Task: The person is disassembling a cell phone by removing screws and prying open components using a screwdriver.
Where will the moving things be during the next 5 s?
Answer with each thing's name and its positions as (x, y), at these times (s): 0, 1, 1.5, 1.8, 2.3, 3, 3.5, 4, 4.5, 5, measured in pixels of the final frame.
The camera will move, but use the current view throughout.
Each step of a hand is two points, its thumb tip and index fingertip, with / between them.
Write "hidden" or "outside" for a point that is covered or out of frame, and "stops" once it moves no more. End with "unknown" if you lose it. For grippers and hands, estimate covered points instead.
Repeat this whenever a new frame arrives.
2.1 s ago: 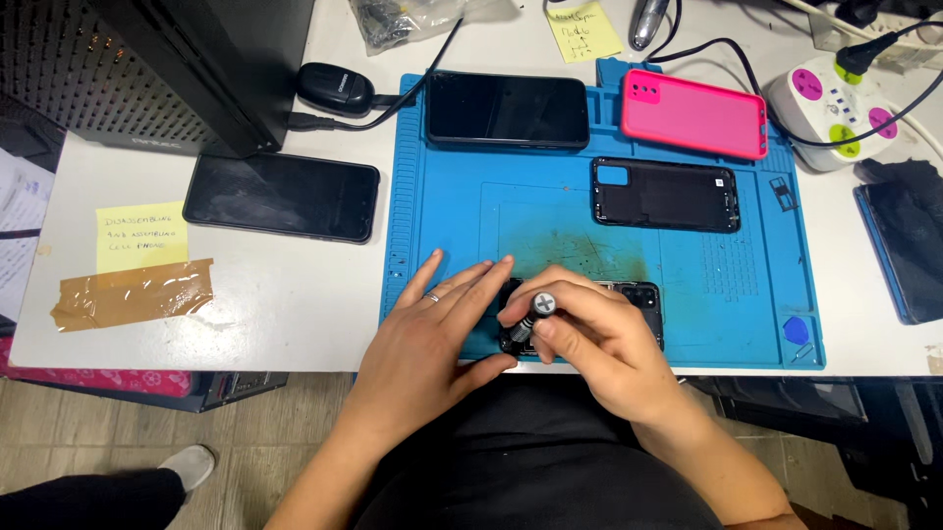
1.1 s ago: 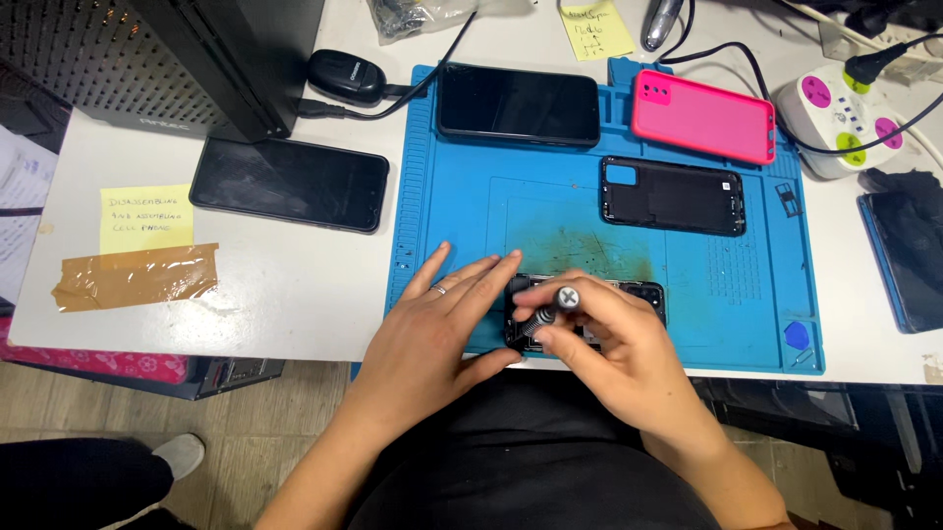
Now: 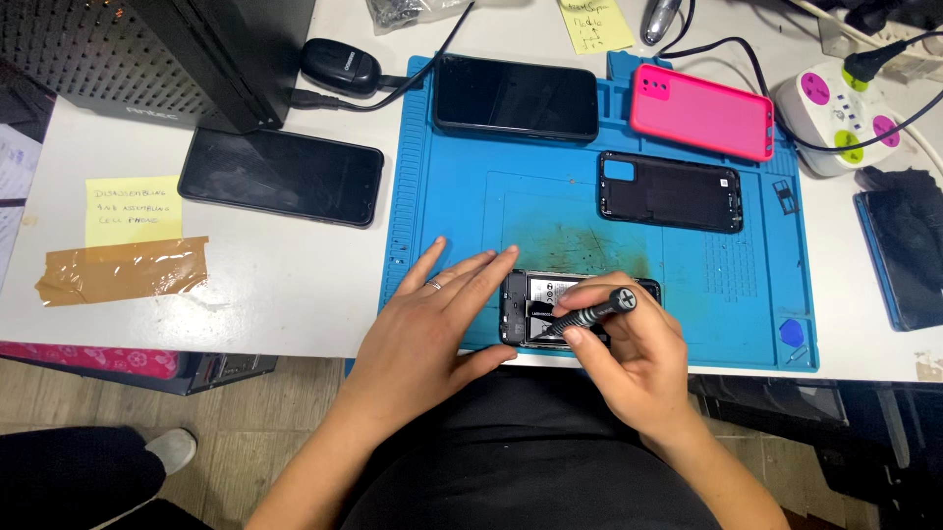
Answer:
black and silver precision screwdriver: (586, 315) (571, 338) (575, 326) (573, 326) (577, 327) (564, 335) (565, 330) (567, 321) (571, 331) (571, 341)
right hand: (570, 326)/(568, 306) (566, 350)/(542, 328) (567, 335)/(541, 322) (565, 333)/(542, 321) (570, 334)/(544, 321) (560, 340)/(545, 331) (554, 344)/(561, 330) (559, 336)/(554, 307) (551, 346)/(560, 327) (560, 348)/(550, 342)

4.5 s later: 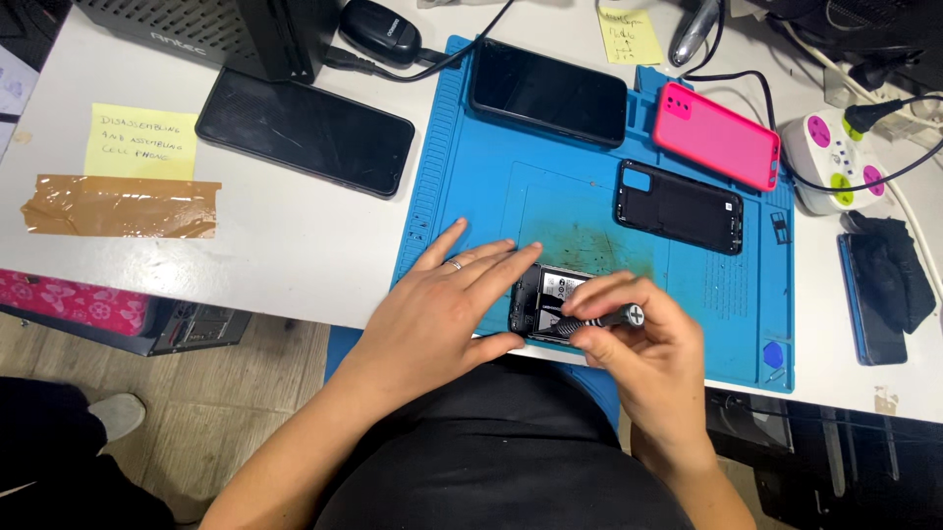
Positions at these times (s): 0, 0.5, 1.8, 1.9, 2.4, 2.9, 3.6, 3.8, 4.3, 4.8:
black and silver precision screwdriver: (592, 322) (591, 332) (581, 330) (582, 326) (597, 330) (600, 317) (680, 315) (699, 313) (710, 309) (701, 286)
left hand: (520, 348)/(538, 250) (521, 350)/(539, 251) (521, 348)/(539, 251) (522, 347)/(540, 250) (523, 346)/(541, 249) (522, 345)/(540, 252) (559, 335)/(546, 333) (563, 339)/(540, 342) (518, 301)/(519, 295) (405, 237)/(405, 243)
right hand: (572, 335)/(580, 317) (580, 337)/(569, 331) (586, 332)/(578, 327) (589, 329)/(564, 324) (577, 339)/(569, 328) (578, 330)/(577, 311) (662, 318)/(671, 302) (677, 318)/(689, 301) (692, 309)/(704, 294) (685, 282)/(700, 273)

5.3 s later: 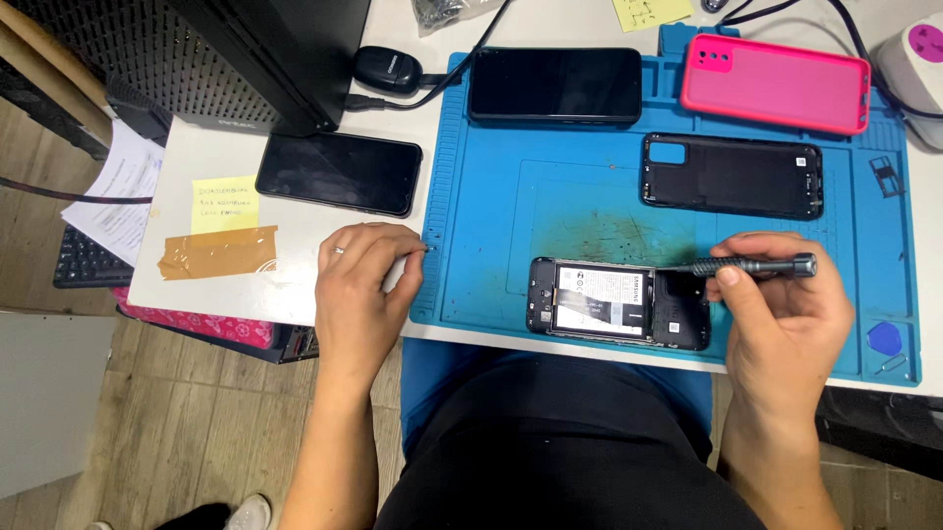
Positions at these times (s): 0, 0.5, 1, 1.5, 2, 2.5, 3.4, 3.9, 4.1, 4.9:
black and silver precision screwdriver: (746, 266) (747, 267) (747, 267) (746, 268) (744, 267) (744, 266) (744, 265) (743, 266) (742, 266) (585, 271)
left hand: (420, 251)/(423, 249) (421, 250)/(425, 246) (536, 327)/(538, 325) (543, 328)/(540, 327) (531, 313)/(534, 316) (408, 255)/(413, 257) (423, 254)/(426, 252) (488, 261)/(491, 253) (525, 278)/(530, 259) (520, 283)/(529, 258)
right hand: (724, 265)/(743, 250) (724, 265)/(743, 250) (726, 264)/(741, 250) (724, 265)/(738, 252) (723, 265)/(736, 250) (723, 264)/(738, 249) (723, 269)/(738, 252) (727, 264)/(741, 249) (730, 264)/(742, 250) (570, 276)/(574, 257)

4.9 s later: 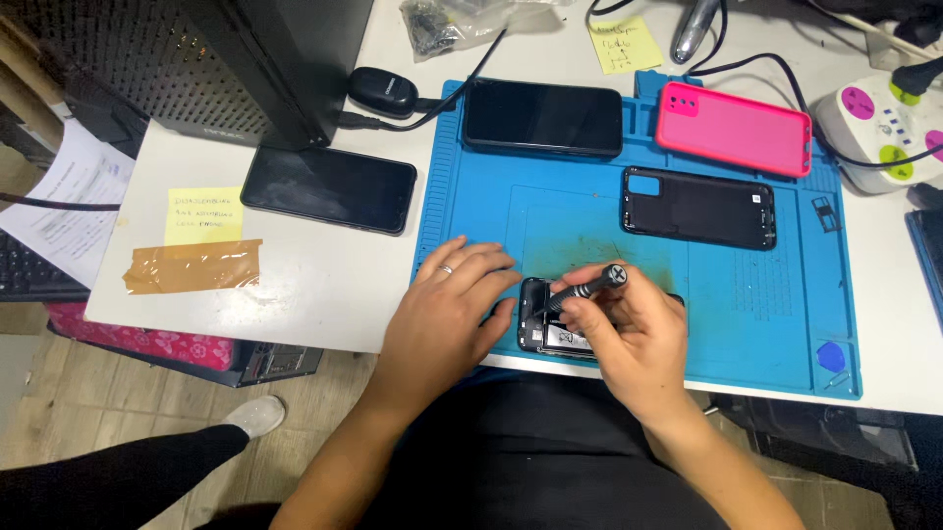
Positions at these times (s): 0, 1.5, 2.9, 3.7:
black and silver precision screwdriver: (578, 293) (590, 300) (586, 312) (608, 376)
left hand: (511, 303)/(520, 279) (508, 304)/(520, 284) (512, 308)/(520, 283) (479, 286)/(492, 261)
right hand: (563, 298)/(567, 279) (576, 307)/(567, 291) (568, 315)/(567, 305) (565, 366)/(566, 354)

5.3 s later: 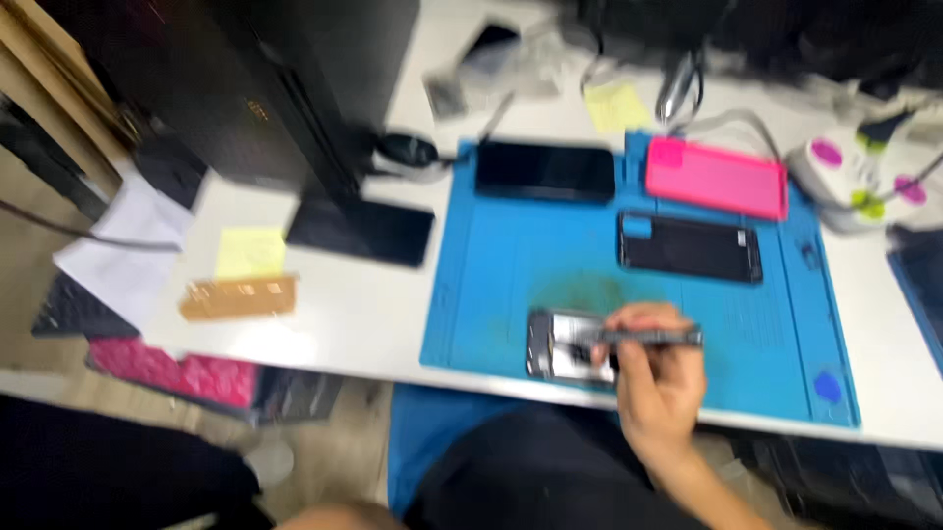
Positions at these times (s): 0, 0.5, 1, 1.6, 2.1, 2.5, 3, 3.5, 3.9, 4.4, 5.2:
black and silver precision screwdriver: (637, 337) (639, 336) (629, 338) (591, 317) (572, 308) (582, 297) (575, 313) (556, 304) (565, 317) (684, 330) (633, 323)
right hand: (631, 347)/(637, 334) (625, 349)/(630, 336) (617, 346)/(619, 332) (575, 324)/(573, 313) (566, 315)/(556, 298) (574, 307)/(565, 292) (569, 323)/(559, 305) (554, 314)/(538, 288) (568, 317)/(557, 311) (683, 328)/(683, 322) (648, 324)/(647, 316)

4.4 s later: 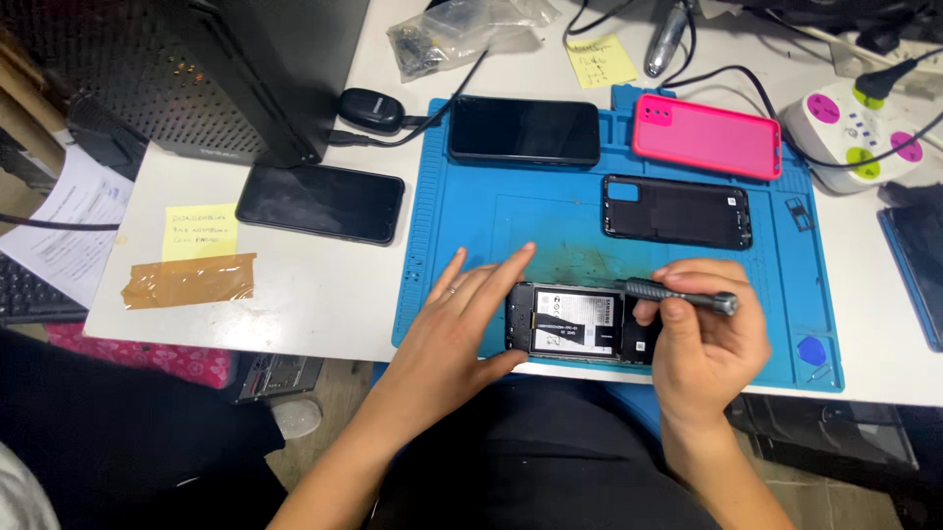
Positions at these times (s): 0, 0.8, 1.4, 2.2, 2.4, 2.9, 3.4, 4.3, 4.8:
black and silver precision screwdriver: (670, 294) (617, 289) (596, 287) (541, 256) (553, 258) (559, 243) (555, 245) (550, 249) (545, 246)
left hand: (526, 356)/(530, 249) (530, 355)/(523, 262) (524, 355)/(522, 260) (521, 362)/(512, 238) (523, 360)/(491, 228) (524, 359)/(512, 262) (523, 358)/(517, 279) stops
right hand: (670, 293)/(670, 286) (633, 290)/(632, 281) (599, 288)/(601, 281) (540, 267)/(538, 255) (548, 256)/(540, 247) (563, 240)/(547, 233) (550, 244)/(559, 231) (543, 254)/(556, 233) (542, 254)/(557, 231)

